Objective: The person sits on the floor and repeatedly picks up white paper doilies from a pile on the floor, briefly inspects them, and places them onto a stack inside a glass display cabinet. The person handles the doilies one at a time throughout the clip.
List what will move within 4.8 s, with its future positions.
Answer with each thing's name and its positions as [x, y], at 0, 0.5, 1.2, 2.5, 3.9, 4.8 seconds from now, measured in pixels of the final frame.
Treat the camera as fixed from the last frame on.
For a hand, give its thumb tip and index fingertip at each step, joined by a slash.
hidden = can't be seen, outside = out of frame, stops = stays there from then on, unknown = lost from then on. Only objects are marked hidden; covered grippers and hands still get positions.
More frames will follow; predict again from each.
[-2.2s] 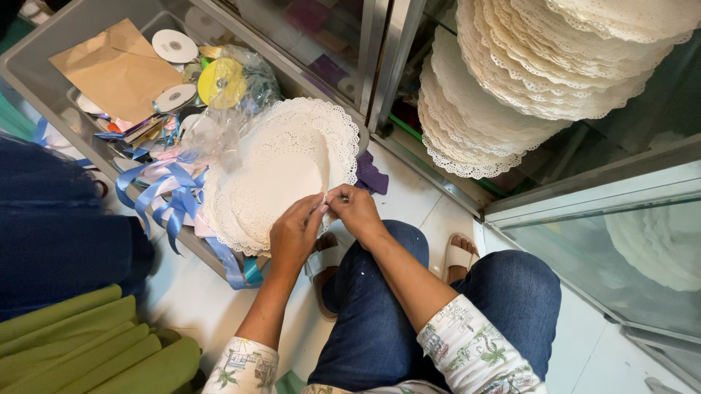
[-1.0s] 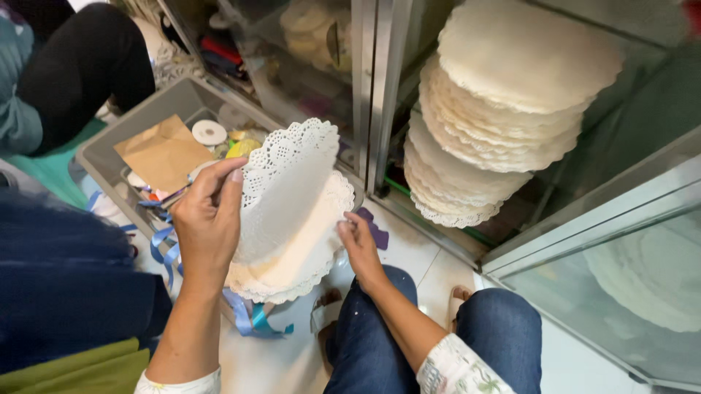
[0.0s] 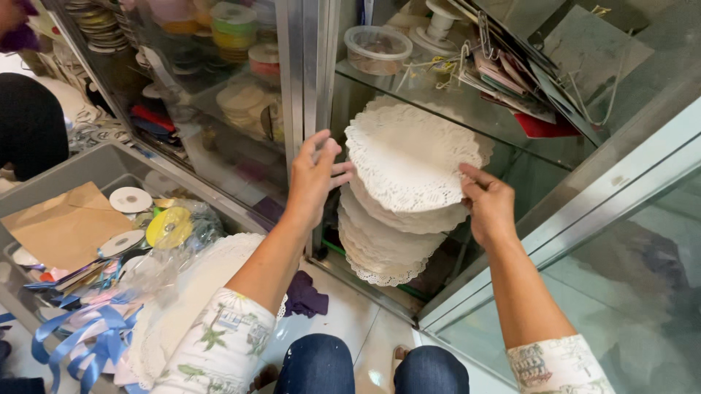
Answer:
white lace paper doily: [414, 155] [423, 144] stops
left hand: [329, 141]/[325, 133] [327, 204]/[329, 191] [263, 352]/[256, 319] [258, 342]/[251, 325] [251, 343]/[252, 331] [246, 344]/[247, 331]
right hand: [463, 182]/[464, 163] [458, 174]/[464, 161] [305, 269]/[311, 255] [273, 319]/[273, 312] [273, 322]/[272, 314] [256, 335]/[258, 320]

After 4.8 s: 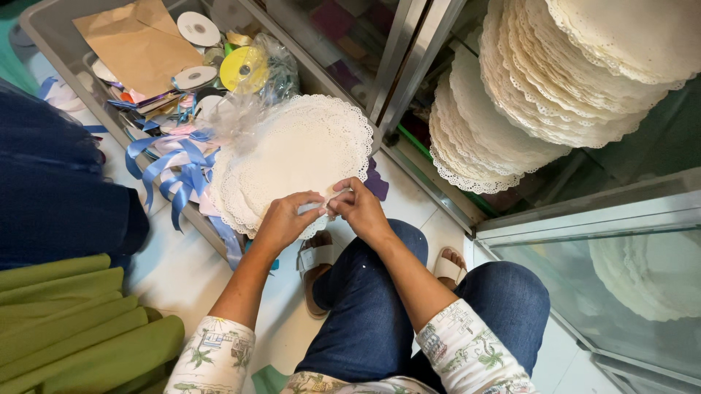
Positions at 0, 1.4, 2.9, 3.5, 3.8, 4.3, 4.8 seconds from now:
white lace paper doily: [301, 162] [303, 163] [308, 163] [307, 165] [321, 150] [374, 84] [523, 69]
left hand: [321, 212]/[322, 200] [324, 213]/[324, 204] [328, 209]/[325, 186] [319, 198]/[319, 193] [290, 129]/[295, 126] outside [431, 15]/outside
right hand: [330, 206]/[332, 192] [329, 209]/[332, 188] [337, 208]/[339, 182] [338, 208]/[341, 179] [341, 202]/[334, 185] [382, 180]/[394, 150] [604, 114]/[671, 60]

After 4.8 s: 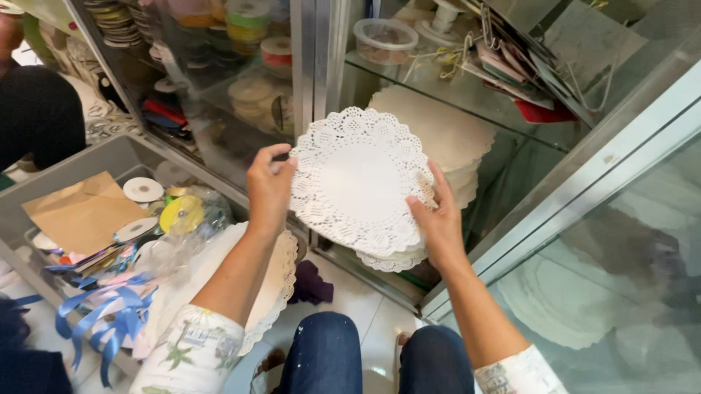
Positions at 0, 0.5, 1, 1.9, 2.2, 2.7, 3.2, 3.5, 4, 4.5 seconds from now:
white lace paper doily: [360, 182] [425, 135] [426, 134] [434, 127] stops
left hand: [293, 162]/[288, 146] [386, 144]/[379, 124] [386, 151]/[382, 127] [239, 291]/[238, 275] [256, 317]/[252, 296] [274, 318]/[264, 290] [263, 313]/[262, 305] [260, 313]/[262, 308] [267, 304]/[261, 292] [280, 295]/[265, 281]
right hand: [415, 199]/[438, 163] [465, 146]/[470, 128] [426, 139]/[439, 117] [369, 168]/[383, 135] [294, 246]/[291, 233] [309, 264]/[302, 266] [296, 274]/[292, 278] [294, 281]/[293, 281] [296, 280]/[292, 278] [293, 283]/[291, 269]

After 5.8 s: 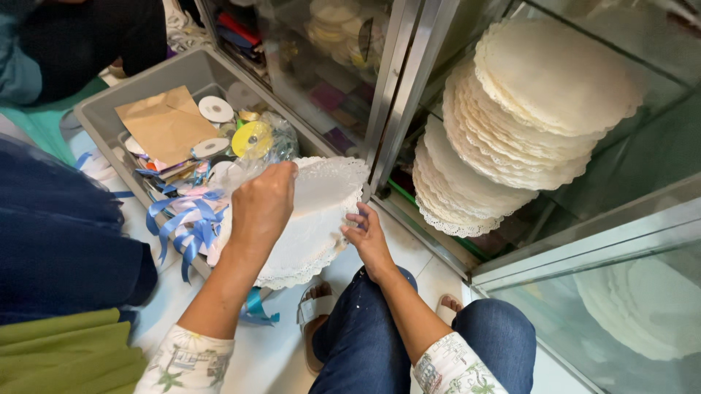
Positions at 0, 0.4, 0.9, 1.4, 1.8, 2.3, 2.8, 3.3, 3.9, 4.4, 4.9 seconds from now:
white lace paper doily: [312, 197] [337, 176] [435, 142] [542, 82] [552, 76] [560, 74] stops
white lace paper doily: hidden hidden hidden hidden hidden [301, 216] [301, 216] [301, 216] [302, 216] [309, 208] [315, 207]
left hand: [289, 175]/[291, 175] [289, 143]/[291, 137] [365, 116]/[359, 95] [472, 85]/[469, 57] [484, 98]/[485, 76] [337, 167]/[340, 155] [316, 243]/[318, 228] [335, 256]/[332, 231] [329, 248]/[325, 238] [309, 226]/[313, 224] [301, 191]/[309, 189]
right hand: [344, 229]/[361, 205] [374, 211]/[400, 194] [492, 172]/[503, 142] [585, 114]/[600, 88] [582, 109]/[603, 93] [579, 136]/[631, 103] [372, 199]/[391, 180] [375, 211]/[387, 203] [378, 211]/[380, 203] [372, 213]/[378, 205] [364, 221]/[379, 205]

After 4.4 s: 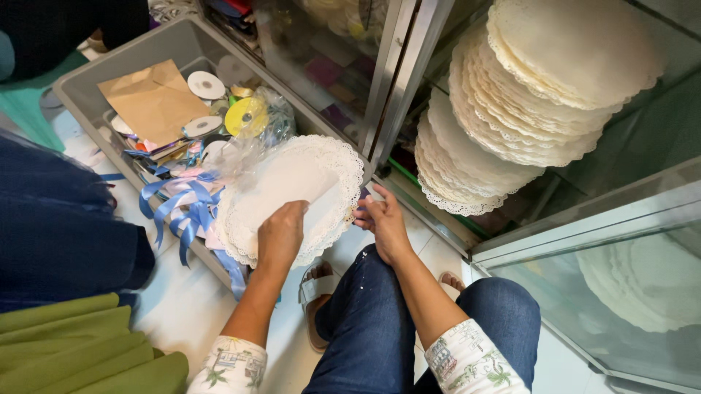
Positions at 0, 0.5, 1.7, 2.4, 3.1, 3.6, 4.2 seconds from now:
white lace paper doily: [303, 193] [309, 192] [552, 55] [565, 53] [573, 50] stops
left hand: [304, 211]/[308, 209] [294, 176]/[302, 175] [494, 55]/[490, 19] [497, 93]/[510, 68] [299, 205]/[297, 186] [307, 219]/[298, 201] [305, 209]/[306, 201]
right hand: [369, 197]/[376, 188] [361, 205]/[376, 188] [614, 82]/[623, 61] [579, 92]/[592, 72] [378, 180]/[385, 160] [355, 212]/[359, 198] [353, 212]/[353, 201]

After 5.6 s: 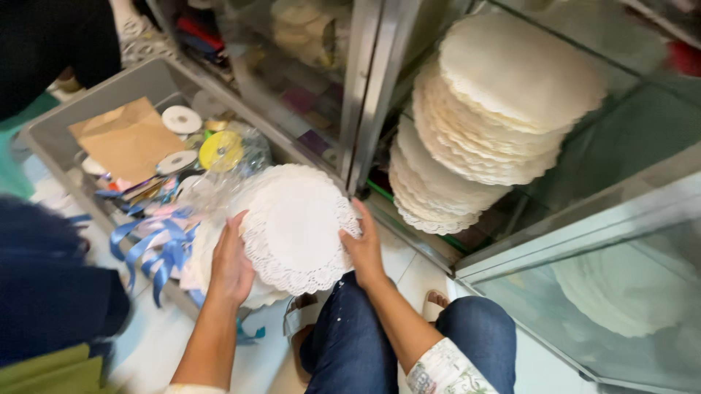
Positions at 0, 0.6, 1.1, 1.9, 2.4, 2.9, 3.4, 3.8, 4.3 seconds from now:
white lace paper doily: [299, 229] [415, 139] [513, 75] stops
white lace paper doily: hidden hidden hidden [273, 234] [273, 234] [273, 235] [269, 239] [287, 238] [285, 231]
left hand: [230, 219]/[247, 211] [364, 145]/[367, 125] [446, 94]/[448, 74] [291, 201]/[290, 187] [282, 251]/[282, 235] [287, 251]/[286, 251] [287, 260]/[288, 259] [290, 267]/[288, 260] [252, 261]/[246, 242]
right hand: [340, 228]/[358, 197] [477, 146]/[479, 120] [543, 97]/[555, 78] [482, 88]/[494, 65] [451, 104]/[464, 82] [341, 195]/[340, 185] [334, 220]/[318, 230] [324, 244]/[329, 227] [320, 245]/[332, 217]

